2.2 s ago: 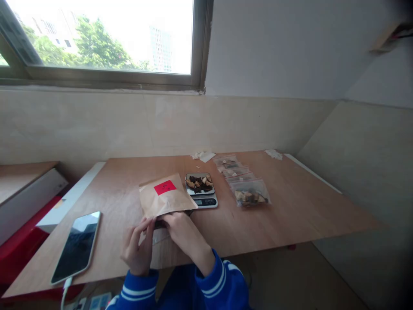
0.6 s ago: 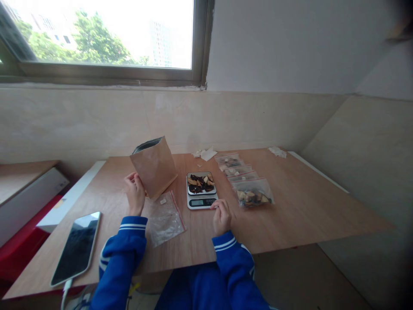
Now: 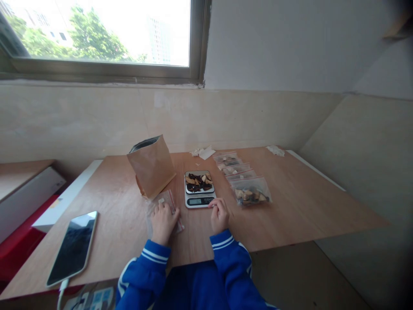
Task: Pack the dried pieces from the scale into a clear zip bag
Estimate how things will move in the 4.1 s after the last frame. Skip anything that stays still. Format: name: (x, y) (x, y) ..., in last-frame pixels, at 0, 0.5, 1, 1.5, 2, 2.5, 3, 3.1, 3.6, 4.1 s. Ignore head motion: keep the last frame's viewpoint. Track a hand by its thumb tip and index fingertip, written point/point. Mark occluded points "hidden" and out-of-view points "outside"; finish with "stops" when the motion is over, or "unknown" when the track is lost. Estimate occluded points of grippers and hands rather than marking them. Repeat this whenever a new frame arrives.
clear zip bag: (165, 214) (182, 214) (168, 195) (172, 189) (174, 188) (174, 189) (172, 186) stops
handful of dark and tan dried pieces: (204, 181) (204, 181) (204, 181) (204, 181) (205, 179) (177, 180) (172, 186) stops
handful of dark dried pieces: (201, 186) (201, 186) (201, 186) (201, 186) (201, 186) (201, 186) (201, 186) (202, 185) (203, 183) (210, 179)
left hand: (176, 207)/(170, 211) (185, 215)/(185, 222) (162, 186)/(162, 196) (166, 188)/(166, 199) (169, 189)/(170, 198) stops
right hand: (216, 205)/(209, 210) (188, 207)/(188, 218) (211, 186)/(211, 178) (204, 186)/(204, 174) (210, 181)/(206, 177) (179, 179)/(175, 177) (177, 176)/(175, 173) (189, 173)/(186, 170) (201, 185)/(203, 176) (212, 180)/(207, 175)

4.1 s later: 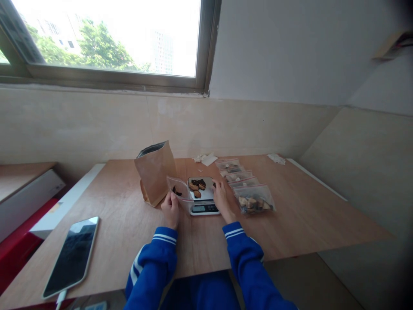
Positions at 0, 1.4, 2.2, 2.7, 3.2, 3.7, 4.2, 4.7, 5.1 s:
clear zip bag: (179, 192) (177, 190) (179, 192) (179, 192) (179, 193) (180, 196) (184, 204) (183, 198) (190, 204)
handful of dark dried pieces: (214, 186) (179, 191) hidden hidden hidden hidden hidden hidden hidden
handful of tan dried slices: (196, 186) (196, 186) (193, 185) (199, 184) (187, 173) (181, 187) (181, 192) (181, 198) (193, 211)
left hand: (173, 194)/(175, 203) (173, 194)/(177, 201) (172, 194)/(175, 203) (172, 194)/(174, 203) (172, 194)/(175, 203) (173, 194)/(175, 202) (175, 196)/(175, 205) (171, 197)/(175, 206) (169, 201)/(169, 198)
right hand: (215, 187)/(210, 181) (178, 177)/(172, 181) (189, 188)/(191, 177) (199, 184)/(197, 179) (182, 169)/(183, 175) (178, 188)/(179, 188) (170, 199)/(189, 208) (182, 212)/(193, 188) (202, 199)/(196, 198)

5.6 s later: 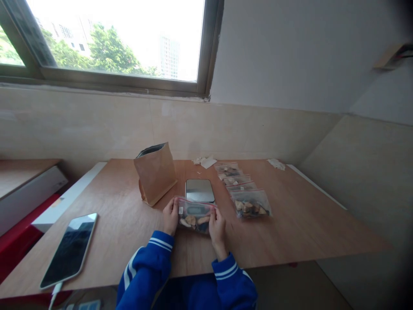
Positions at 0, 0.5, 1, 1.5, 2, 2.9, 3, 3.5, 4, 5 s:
left hand: (178, 199)/(181, 206) (179, 201)/(181, 203) (177, 201)/(179, 202) (178, 202)/(179, 203) (180, 202)/(179, 203) (181, 203)/(179, 204) (181, 203)/(179, 204) (185, 205)/(184, 205) stops

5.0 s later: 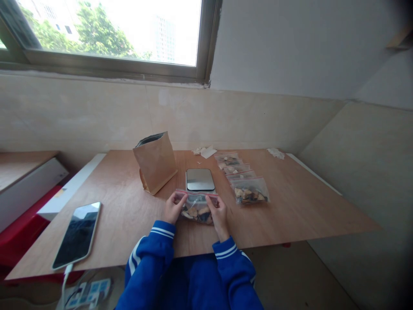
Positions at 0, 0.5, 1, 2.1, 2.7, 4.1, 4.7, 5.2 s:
clear zip bag: (196, 208) (195, 207) (196, 209) (196, 212) (196, 212) (195, 211) (195, 212) (233, 210)
handful of tan dried slices: (195, 211) (195, 211) (196, 214) (194, 216) (194, 216) (194, 216) (194, 216) (234, 213)
left hand: (188, 195)/(186, 196) (188, 196)/(187, 195) (191, 198)/(190, 198) (194, 201)/(193, 201) (195, 202)/(194, 202) (177, 188)/(188, 204) (173, 188)/(187, 201) (173, 188)/(187, 199)
right hand: (207, 197)/(207, 197) (207, 197)/(206, 197) (203, 199)/(202, 198) (200, 202)/(198, 202) (198, 202)/(198, 205) (210, 197)/(204, 204) (215, 196)/(206, 204) (252, 190)/(245, 199)

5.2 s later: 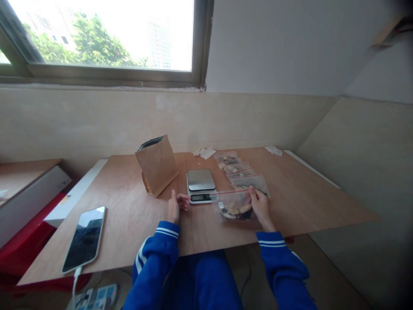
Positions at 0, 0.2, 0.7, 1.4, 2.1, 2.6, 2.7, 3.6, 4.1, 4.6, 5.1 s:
brown paper pouch: (157, 164) (157, 164) (158, 165) (165, 168) stops
clear zip bag: (235, 208) (256, 205) (254, 204) (252, 201) (253, 201) (254, 201) (254, 201) (255, 201) (253, 202) (248, 213) (166, 211)
handful of tan dried slices: (236, 211) (259, 210) (256, 209) (255, 206) (256, 205) (255, 205) (256, 206) (257, 205) (254, 206) (247, 215) hidden
left hand: (175, 190)/(190, 200) (174, 190)/(186, 194) (161, 189)/(143, 180) (163, 193)/(155, 182) (157, 198)/(148, 189) (156, 206)/(149, 199) (156, 206)/(150, 199) (156, 206)/(151, 199) (156, 206)/(151, 199) (150, 208)/(149, 203) (168, 215)/(177, 215)
right hand: (252, 188)/(246, 197) (269, 184)/(270, 186) (268, 197)/(265, 196) (268, 196)/(265, 193) (268, 196)/(265, 194) (268, 196)/(265, 193) (268, 197)/(265, 194) (268, 196)/(266, 190) (262, 195)/(257, 187) (257, 207)/(257, 206) (177, 216)/(174, 218)

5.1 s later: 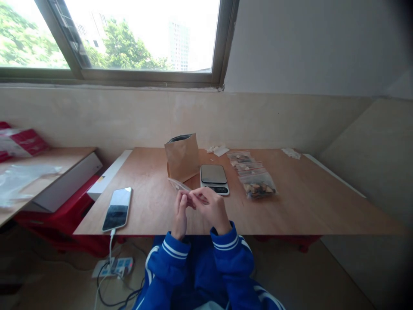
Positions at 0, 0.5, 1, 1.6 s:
clear zip bag: (185, 191) (190, 197) (197, 205) (211, 204)
left hand: (186, 195)/(192, 197) (195, 195)/(200, 201) (201, 200)/(200, 210) (196, 201)/(192, 214)
right hand: (194, 195)/(191, 197) (197, 201)/(196, 197) (202, 199)/(200, 202) (230, 190)/(230, 193)

